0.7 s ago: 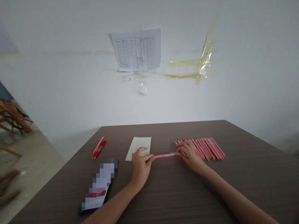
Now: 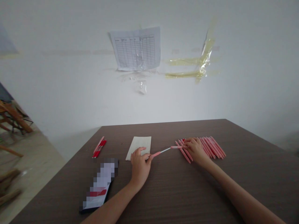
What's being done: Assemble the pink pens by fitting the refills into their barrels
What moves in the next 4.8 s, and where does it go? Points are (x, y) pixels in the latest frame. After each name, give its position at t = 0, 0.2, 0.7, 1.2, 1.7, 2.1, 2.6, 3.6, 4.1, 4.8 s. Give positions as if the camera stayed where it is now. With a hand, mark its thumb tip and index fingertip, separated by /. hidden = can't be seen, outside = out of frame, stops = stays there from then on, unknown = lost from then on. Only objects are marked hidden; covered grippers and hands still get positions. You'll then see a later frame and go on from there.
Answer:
pink pen barrel: (179, 147) (180, 146) (178, 148) (174, 153) stops
left hand: (152, 155)/(152, 156) (153, 156)/(152, 157) (152, 160)/(152, 161) (153, 161)/(155, 159) (157, 162)/(159, 160) (156, 161)/(160, 159) (157, 162)/(161, 159) (162, 166)/(164, 160) (164, 168)/(166, 160) (164, 168)/(167, 160)
right hand: (184, 145)/(182, 147) (184, 145)/(183, 147) (182, 147)/(182, 148) (179, 151)/(178, 150) (178, 152)/(178, 152) (180, 151)/(179, 151) stops

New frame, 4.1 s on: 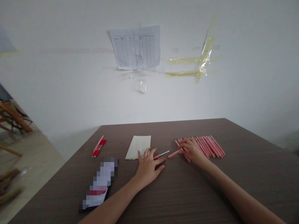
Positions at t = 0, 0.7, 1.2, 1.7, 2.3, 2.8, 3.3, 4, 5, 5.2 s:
left hand: (164, 167)/(165, 159) (164, 167)/(166, 159) (163, 167)/(167, 159) (163, 167)/(166, 158) (163, 167)/(166, 158) (163, 167)/(166, 159) (163, 167)/(166, 159) (155, 157)/(156, 155) (156, 156)/(155, 157) (157, 156)/(157, 157)

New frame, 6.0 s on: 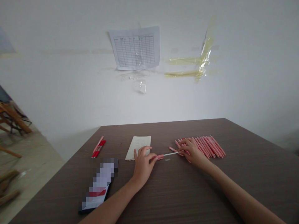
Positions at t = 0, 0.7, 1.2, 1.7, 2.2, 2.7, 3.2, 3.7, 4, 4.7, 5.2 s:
pink pen grip section: (159, 156) (157, 155) (157, 156) (156, 155) (155, 154) (155, 155) (156, 156) (158, 157) (159, 158) (162, 162) (165, 159)
left hand: (157, 157)/(158, 157) (154, 155)/(155, 155) (155, 156)/(156, 155) (155, 156)/(155, 156) (154, 155)/(154, 155) (155, 155)/(154, 156) (154, 156)/(155, 156) (156, 157)/(157, 157) (156, 159)/(157, 158) (161, 163)/(162, 161) (160, 160)/(160, 159)
right hand: (180, 150)/(178, 153) (182, 147)/(181, 148) (181, 148)/(179, 150) (181, 147)/(180, 149) (181, 147)/(180, 148) (177, 156)/(179, 157) (176, 157)/(179, 158) (175, 157)/(175, 156) (172, 157)/(170, 155) (169, 162)/(167, 160) (172, 158)/(169, 158)

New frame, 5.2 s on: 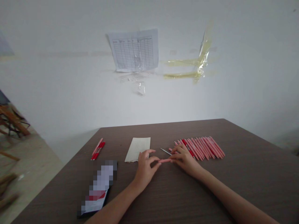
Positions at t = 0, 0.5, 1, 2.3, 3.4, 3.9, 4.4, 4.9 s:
pink pen grip section: (164, 161) (164, 160) (165, 159) (164, 158) (157, 155) stops
left hand: (159, 162)/(160, 161) (158, 160)/(159, 159) (159, 159)/(161, 158) (158, 158)/(159, 157) (153, 159)/(152, 160) (153, 159)/(152, 155) (156, 163)/(149, 150) (156, 163)/(150, 153)
right hand: (171, 160)/(169, 159) (171, 160)/(170, 160) (171, 161)/(171, 162) (172, 158)/(170, 160) (174, 159)/(172, 159) (174, 158)/(172, 158) (179, 155)/(180, 142) (179, 159)/(179, 143)

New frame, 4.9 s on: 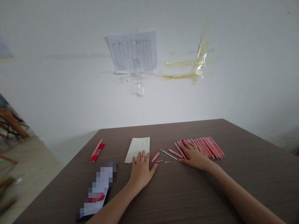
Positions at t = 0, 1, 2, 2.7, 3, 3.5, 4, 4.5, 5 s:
left hand: (156, 164)/(150, 154) (156, 163)/(149, 151) (158, 164)/(157, 154) (157, 163)/(160, 160) stops
right hand: (179, 160)/(179, 144) (181, 161)/(183, 145) (175, 159)/(171, 150) (170, 163)/(168, 161) (170, 162)/(169, 162) (170, 160)/(170, 161) (170, 160)/(169, 161) (169, 162)/(168, 163) (168, 163)/(168, 163)

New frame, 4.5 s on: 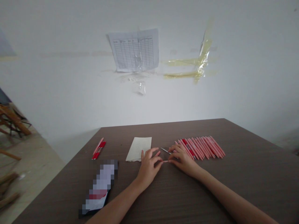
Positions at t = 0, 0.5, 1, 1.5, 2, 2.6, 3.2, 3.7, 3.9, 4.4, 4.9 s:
pink pen barrel: hidden hidden hidden hidden hidden (174, 151) (174, 149) (173, 152) (172, 153) (171, 155) (169, 157)
small pink click plunger: (164, 162) (164, 161) (164, 161) (165, 161) (164, 161) (161, 159) (161, 158) (160, 156) (160, 156) stops
small white click cam: (167, 161) (167, 161) (167, 161) (167, 161) (166, 161) (164, 159) (163, 157) (162, 155) (163, 155) hidden hidden
left hand: (161, 162)/(162, 162) (161, 161)/(162, 160) (162, 162)/(163, 161) (162, 162)/(163, 162) (162, 162)/(162, 161) (159, 160)/(160, 159) (158, 158)/(159, 158) (157, 157)/(159, 157) (158, 157)/(159, 157) (159, 158)/(160, 157) (159, 159)/(161, 158)
right hand: (170, 160)/(169, 161) (169, 161)/(169, 162) (169, 161)/(169, 162) (169, 160)/(169, 161) (168, 161)/(169, 161) (178, 152)/(178, 151) (178, 150)/(179, 152) (178, 151)/(176, 151) (177, 152)/(175, 153) (175, 154)/(173, 154) (175, 155)/(172, 155)

